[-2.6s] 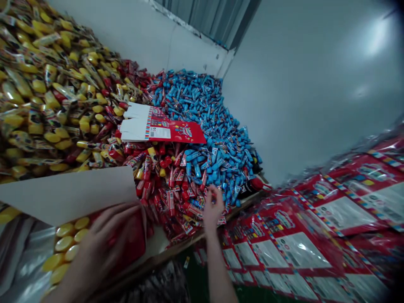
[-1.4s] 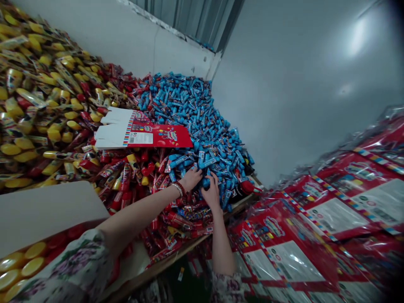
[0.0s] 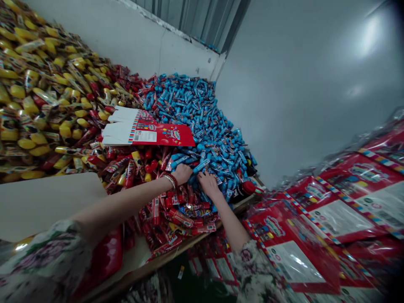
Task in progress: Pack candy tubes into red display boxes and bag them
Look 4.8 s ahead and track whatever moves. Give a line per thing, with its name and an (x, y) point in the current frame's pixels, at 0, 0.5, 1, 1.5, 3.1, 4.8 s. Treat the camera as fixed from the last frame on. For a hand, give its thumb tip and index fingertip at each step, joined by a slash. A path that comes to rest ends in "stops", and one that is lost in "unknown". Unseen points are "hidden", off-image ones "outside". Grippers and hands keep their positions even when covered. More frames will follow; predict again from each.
bunch of blue candy tubes: hidden hidden hidden (205, 180) (127, 220) (113, 216)
right hand: (200, 181)/(196, 178) (195, 181)/(187, 174) (195, 184)/(185, 176) (204, 182)/(201, 177) (125, 223)/(120, 215) (118, 216)/(116, 219)

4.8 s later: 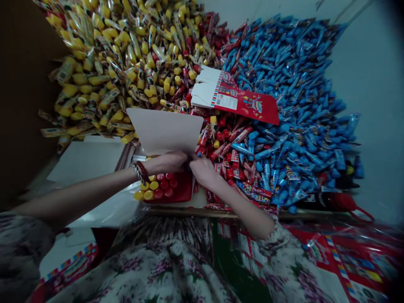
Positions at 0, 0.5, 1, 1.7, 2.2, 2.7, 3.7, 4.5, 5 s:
bunch of blue candy tubes: (192, 165) (192, 167) (193, 174) (193, 171) (191, 168) (191, 166) (197, 170) (191, 167) (196, 169)
right hand: (196, 166)/(192, 168) (203, 173)/(192, 158) (199, 185)/(193, 184) (198, 177)/(192, 169) (198, 176)/(190, 165) (195, 174)/(192, 159) (193, 170)/(198, 156) (196, 173)/(195, 153) (191, 171)/(199, 155)

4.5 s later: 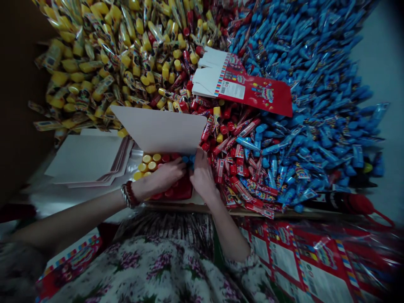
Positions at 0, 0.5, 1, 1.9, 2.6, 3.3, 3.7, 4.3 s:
bunch of blue candy tubes: (192, 163) (195, 165) (195, 165) (182, 162) (189, 171) (192, 182) (184, 173) (189, 178)
left hand: (179, 173)/(181, 177) (184, 158)/(185, 161) (183, 168)/(185, 164) (178, 171)/(182, 174) (178, 170)/(183, 172) (178, 169)/(185, 170) (176, 168)/(185, 166) (194, 162)/(202, 163)
right hand: (196, 170)/(196, 148) (192, 168)/(200, 150) (196, 174)/(192, 169) (196, 167)/(189, 167) (196, 168)/(193, 159) (196, 185)/(187, 180) (190, 179)/(178, 176) (193, 182)/(187, 173)

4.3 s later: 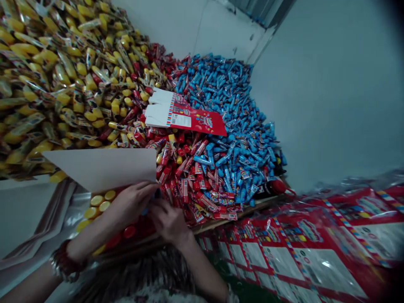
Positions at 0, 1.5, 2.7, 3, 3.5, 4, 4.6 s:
pair of blue candy tubes: hidden (215, 156) (193, 169) (189, 163) (112, 227) (137, 252) hidden
blue candy tube: hidden (243, 166) (210, 189) (194, 175) (190, 180) (189, 178) (182, 191)
left hand: (155, 189)/(164, 188) (214, 162)/(216, 159) (199, 177)/(197, 171) (195, 168)/(191, 157) (134, 221)/(132, 211) (129, 257)/(146, 239) (138, 242)/(147, 237)
right hand: (158, 210)/(150, 203) (239, 165)/(238, 164) (203, 182)/(202, 173) (192, 169)/(193, 167) (190, 177)/(192, 176) (191, 171)/(195, 174) (184, 191)/(186, 187)

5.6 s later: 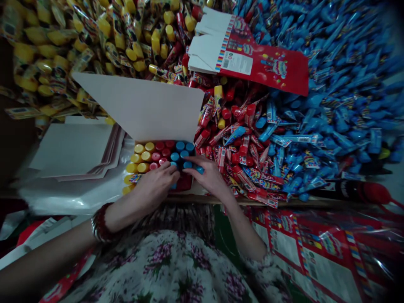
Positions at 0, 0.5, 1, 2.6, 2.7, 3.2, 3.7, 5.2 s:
pair of blue candy tubes: (155, 179) (157, 169) (151, 177) (162, 189) (168, 189) (173, 187) (172, 189) (178, 177)
blue candy tube: (193, 167) (200, 171) (188, 172) (193, 174) stops
blue candy tube: (236, 135) (236, 135) (236, 135) (234, 174) (214, 191) (195, 187) (197, 188) (189, 186)
left hand: (166, 181)/(176, 183) (177, 179)/(178, 184) (167, 190)/(171, 192) (161, 186)/(165, 183) (166, 187)/(171, 183) (167, 199)/(179, 188) (177, 192)/(171, 188) (174, 199)/(183, 184)
right hand: (185, 169)/(183, 159) (204, 167)/(206, 164) (199, 180)/(191, 177) (231, 173)/(234, 165) (218, 189)/(221, 182) (196, 191)/(194, 184) (194, 183)/(198, 188) (197, 177)/(205, 157)

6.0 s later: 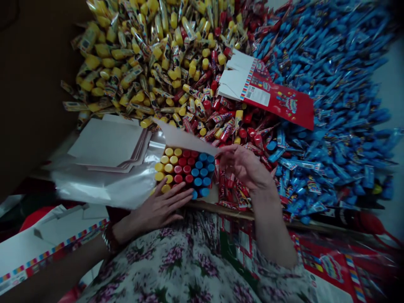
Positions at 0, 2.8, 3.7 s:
red display box with white-lined lid: (185, 167) hidden (174, 196)
clear plastic bag: (104, 183) (118, 178) (100, 178)
left hand: (182, 216)/(194, 197) (129, 187)/(132, 185) (129, 115)/(130, 127)

